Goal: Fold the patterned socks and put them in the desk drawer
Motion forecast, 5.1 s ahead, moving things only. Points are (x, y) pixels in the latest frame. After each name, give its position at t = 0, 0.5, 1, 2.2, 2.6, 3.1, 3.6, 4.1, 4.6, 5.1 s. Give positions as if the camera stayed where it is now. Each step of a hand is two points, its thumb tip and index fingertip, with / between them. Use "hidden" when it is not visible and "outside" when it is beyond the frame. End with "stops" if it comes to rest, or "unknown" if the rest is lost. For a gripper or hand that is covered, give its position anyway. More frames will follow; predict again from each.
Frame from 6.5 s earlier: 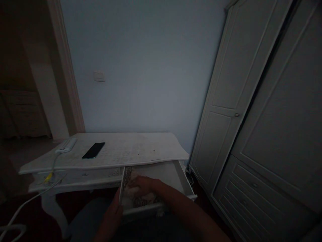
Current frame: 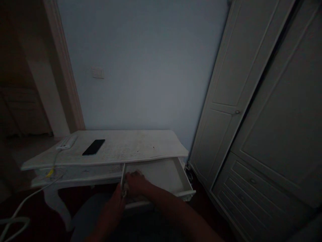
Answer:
beige patterned cloth: (131, 185) (167, 178) (131, 189) hidden (146, 191) (137, 185) (167, 179) (139, 189) (153, 177) (149, 189)
right hand: (126, 197)/(127, 176) (161, 172)/(162, 165) (128, 199)/(126, 184) unknown

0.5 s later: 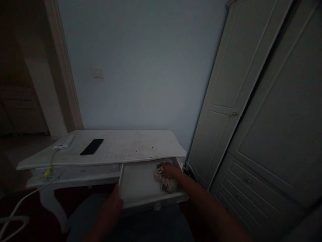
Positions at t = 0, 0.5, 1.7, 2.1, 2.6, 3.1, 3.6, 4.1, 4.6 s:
beige patterned cloth: (165, 178) (128, 189) hidden (143, 191) (135, 185) (165, 180) (137, 189) (151, 178) (146, 189)
right hand: (160, 173)/(160, 166) (126, 199)/(124, 185) unknown

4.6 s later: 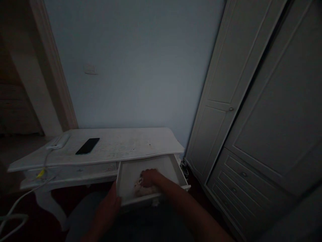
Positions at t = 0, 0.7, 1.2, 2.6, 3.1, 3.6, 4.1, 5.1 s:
beige patterned cloth: (145, 186) (143, 184) (165, 177) (124, 182) (117, 172) (110, 192) (100, 218) (163, 206)
left hand: (117, 195)/(117, 180) (137, 196)/(146, 177) (168, 178)/(168, 169) (127, 180)/(131, 168) (119, 167)/(117, 161) unknown
right hand: (140, 187)/(141, 178) (160, 197)/(163, 192) (158, 203)/(161, 194) (159, 200)/(162, 193) (158, 200)/(162, 194) (158, 199)/(163, 193) (159, 195)/(165, 190) (181, 189)/(179, 177)

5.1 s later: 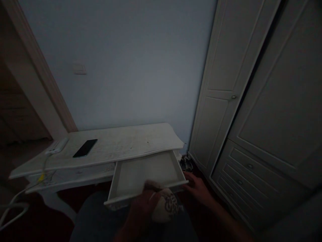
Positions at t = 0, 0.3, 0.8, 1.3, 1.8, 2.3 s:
beige patterned cloth: (164, 204) (189, 205) (185, 197) (186, 172) (179, 172) hidden
left hand: (152, 206)/(159, 197) (185, 201)/(187, 197) (176, 196)/(181, 188) (178, 183)/(180, 164) (170, 184)/(174, 170) (162, 194)/(158, 191)
right hand: (181, 186)/(180, 173) (185, 187)/(179, 174) (192, 177)/(192, 177) (186, 175)/(185, 164) (178, 177)/(178, 163) unknown

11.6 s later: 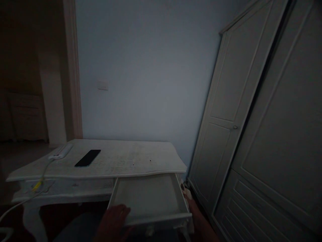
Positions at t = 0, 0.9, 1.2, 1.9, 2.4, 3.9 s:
beige patterned cloth: hidden (193, 208) (180, 194) (129, 212) (151, 212) (150, 198)

